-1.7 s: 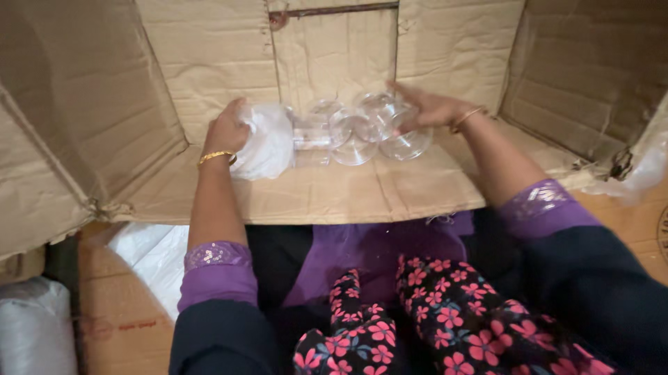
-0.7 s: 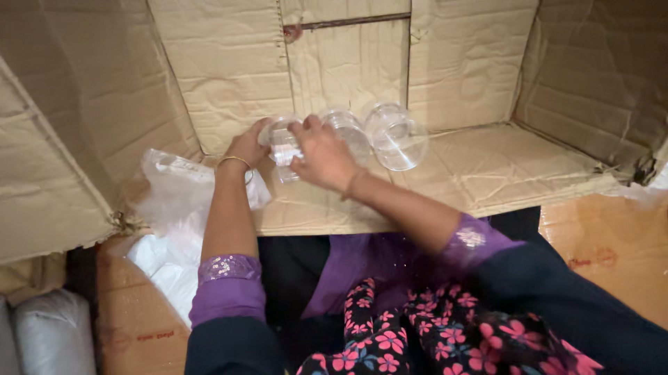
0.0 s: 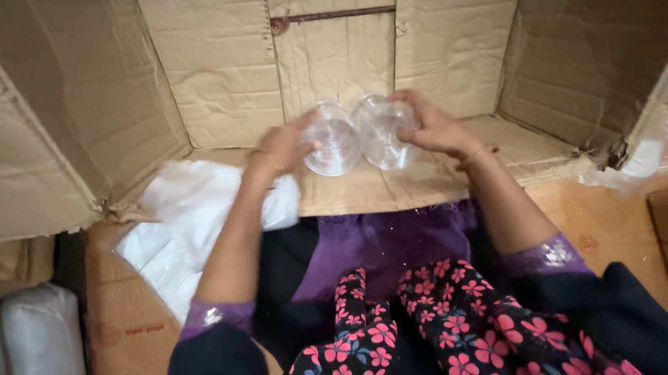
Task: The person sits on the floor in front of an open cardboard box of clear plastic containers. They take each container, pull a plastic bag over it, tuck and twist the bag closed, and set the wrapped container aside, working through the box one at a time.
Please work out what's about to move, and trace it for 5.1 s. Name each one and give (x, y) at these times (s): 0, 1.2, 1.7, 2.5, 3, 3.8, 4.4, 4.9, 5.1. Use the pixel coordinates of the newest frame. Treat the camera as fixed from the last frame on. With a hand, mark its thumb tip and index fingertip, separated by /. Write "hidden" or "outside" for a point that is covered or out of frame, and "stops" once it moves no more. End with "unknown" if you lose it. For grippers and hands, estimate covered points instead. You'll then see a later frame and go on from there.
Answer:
clear plastic container: (389, 139) (399, 138) (399, 138) (399, 138) (391, 136) (468, 213) outside hidden hidden
bunch of thin plastic bags: (214, 198) (339, 189) (370, 194) (383, 224) (278, 165) (377, 266) (339, 267) (361, 212) (377, 208)
thin clear plastic bag: hidden hidden hidden (402, 194) (396, 160) (447, 218) outside hidden hidden
left hand: (318, 143)/(315, 105) (341, 137)/(341, 135) (351, 159)/(355, 144) (350, 161)/(352, 176) (353, 125)/(349, 118) (383, 188)/(390, 186) (349, 259)/(344, 252) (367, 148)/(383, 143) (360, 149)/(373, 149)
right hand: (400, 137)/(391, 100) (379, 143)/(378, 139) (412, 150)/(407, 152) (481, 160)/(461, 186) (420, 120)/(417, 116) (449, 198)/(451, 191) outside unknown

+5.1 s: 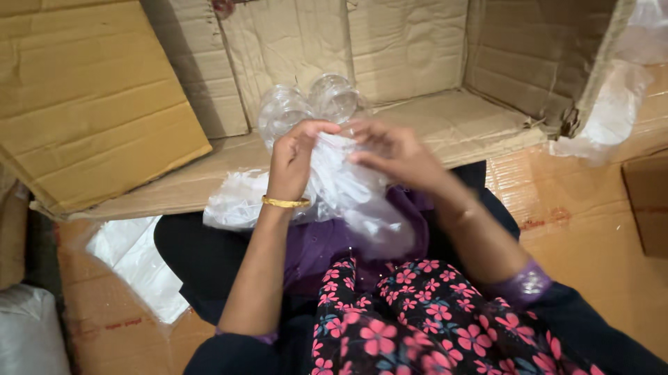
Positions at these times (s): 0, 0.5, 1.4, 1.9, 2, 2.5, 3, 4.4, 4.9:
clear plastic container: (287, 123) (287, 123) (287, 123) (301, 177) (313, 186) (469, 153) hidden hidden hidden
bunch of thin plastic bags: (339, 193) (341, 189) (267, 202) (234, 223) (266, 242) (316, 203) (366, 180) (359, 197) (337, 199)
thin clear plastic bag: hidden hidden (331, 163) (305, 185) (322, 184) (444, 157) hidden hidden hidden
left hand: (317, 133)/(333, 132) (330, 147)/(325, 142) (271, 149)/(261, 161) (258, 167)/(268, 153) (267, 188)/(271, 172) (326, 138)/(326, 125) (359, 142)/(368, 123) (335, 139)/(343, 142) (319, 129)/(308, 142)
right hand: (366, 150)/(364, 115) (356, 142)/(349, 128) (359, 109)/(356, 125) (351, 139)/(342, 139) (345, 152)/(339, 151) (510, 126)/(497, 109) unknown

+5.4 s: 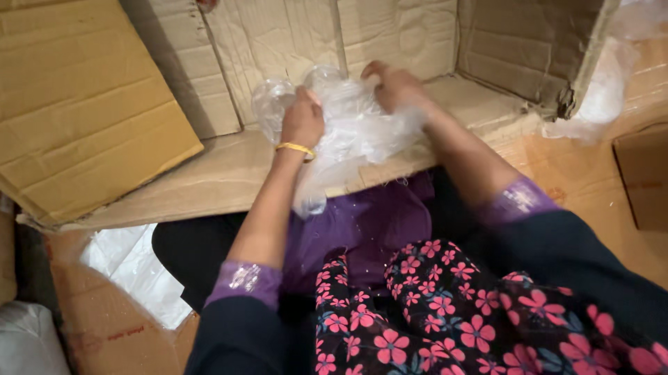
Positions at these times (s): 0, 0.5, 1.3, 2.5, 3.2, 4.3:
clear plastic container: (336, 102) (383, 161) (380, 185) (374, 199) (388, 182) (368, 183)
bunch of thin plastic bags: (318, 172) (344, 236) (340, 248) (343, 248) (347, 215) (360, 262)
thin clear plastic bag: (360, 123) (391, 184) (390, 217) (396, 212) (399, 203) (365, 183)
left hand: (317, 102)/(315, 98) (342, 135)/(349, 133) (334, 160)/(342, 160) (328, 171)/(328, 165) (336, 131)/(330, 128) (310, 76)/(305, 81)
right hand: (380, 88)/(370, 77) (413, 119)/(408, 126) (419, 159)/(412, 145) (405, 167)/(411, 163) (429, 160)/(413, 132) (408, 166)/(402, 145)

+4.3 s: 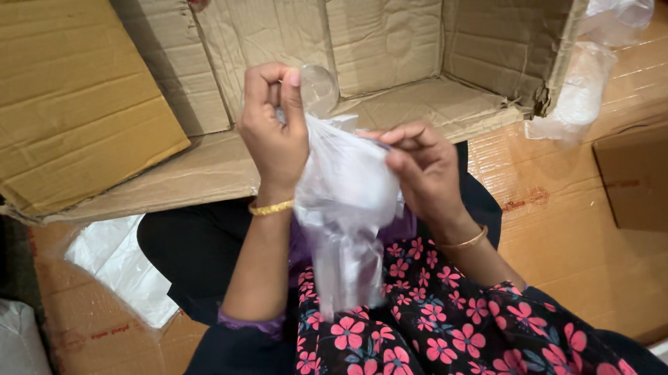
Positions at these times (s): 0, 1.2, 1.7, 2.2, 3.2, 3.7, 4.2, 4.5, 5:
clear plastic container: (353, 177) (363, 256) (633, 29) hidden hidden hidden hidden hidden hidden
bunch of thin plastic bags: (344, 255) (274, 144) (198, 275) (313, 183) (306, 195) (314, 201) (313, 205) (308, 212) (321, 230)
thin clear plastic bag: (350, 177) (363, 235) (633, 29) hidden hidden hidden hidden hidden hidden
thin clear plastic bag: hidden hidden hidden hidden (382, 151) (377, 158) (374, 130) (350, 95) (328, 135)
left hand: (296, 72)/(292, 77) (388, 75)/(377, 72) (219, 262)/(218, 269) (269, 75)/(285, 78) (321, 127)/(317, 130) (355, 128)/(337, 90) (310, 138)/(317, 114) (308, 137)/(311, 118) (278, 172)/(292, 147)
right hand: (391, 160)/(386, 141) (397, 188)/(377, 196) outside unknown

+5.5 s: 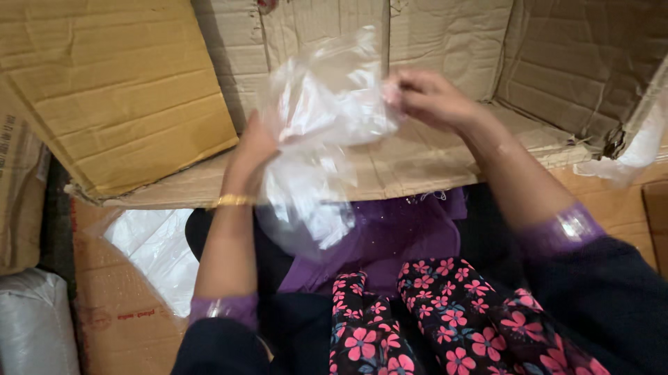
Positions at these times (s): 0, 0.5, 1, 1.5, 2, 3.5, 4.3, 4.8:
clear plastic container: (334, 117) (336, 117) (370, 108) outside hidden hidden hidden hidden
bunch of thin plastic bags: (308, 198) (323, 168) (361, 205) (364, 172) (368, 186) (391, 179) (403, 193) (394, 182)
thin clear plastic bag: (329, 92) (336, 106) (367, 106) outside hidden hidden hidden hidden
left hand: (301, 121)/(294, 108) (320, 118)/(320, 115) (330, 78)/(331, 83) (357, 77)/(363, 68) (359, 83)/(382, 81) (367, 140)/(352, 101) (365, 169)/(383, 136) (379, 139)/(383, 135)
right hand: (390, 100)/(387, 100) (364, 112)/(364, 117) (403, 64)/(375, 69) outside unknown

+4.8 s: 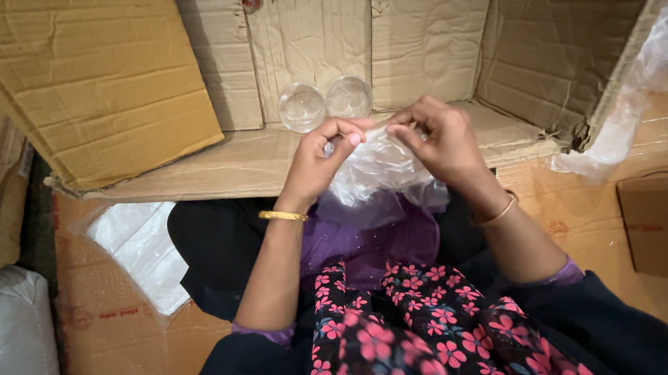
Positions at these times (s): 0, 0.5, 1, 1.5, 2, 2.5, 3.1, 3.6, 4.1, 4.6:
clear plastic container: (349, 98) (349, 98) (349, 98) (349, 98) (360, 116) (393, 110) (597, 199) hidden hidden hidden
bunch of thin plastic bags: (376, 177) (377, 183) (380, 219) (317, 184) (333, 188) (343, 204) (375, 231) (382, 229) (404, 224) (408, 229)
thin clear plastic bag: hidden hidden (384, 193) (373, 122) (388, 118) (388, 114) (594, 201) hidden hidden hidden
left hand: (361, 135)/(365, 132) (366, 143)/(369, 133) (329, 162)/(340, 172) (324, 101)/(315, 102) (337, 117)/(341, 123) (339, 79)/(331, 96) (392, 143)/(396, 151) (390, 135)/(397, 143) (385, 114)/(394, 117) (402, 151)/(401, 116)
right hand: (389, 132)/(393, 124) (394, 123)/(393, 118) (423, 146)/(427, 174) (392, 84)/(390, 85) (370, 114)/(379, 112) (390, 79)/(372, 82) (639, 202)/(624, 206) (580, 131)/(577, 134) (604, 135)/(623, 113) (414, 151)/(412, 142)

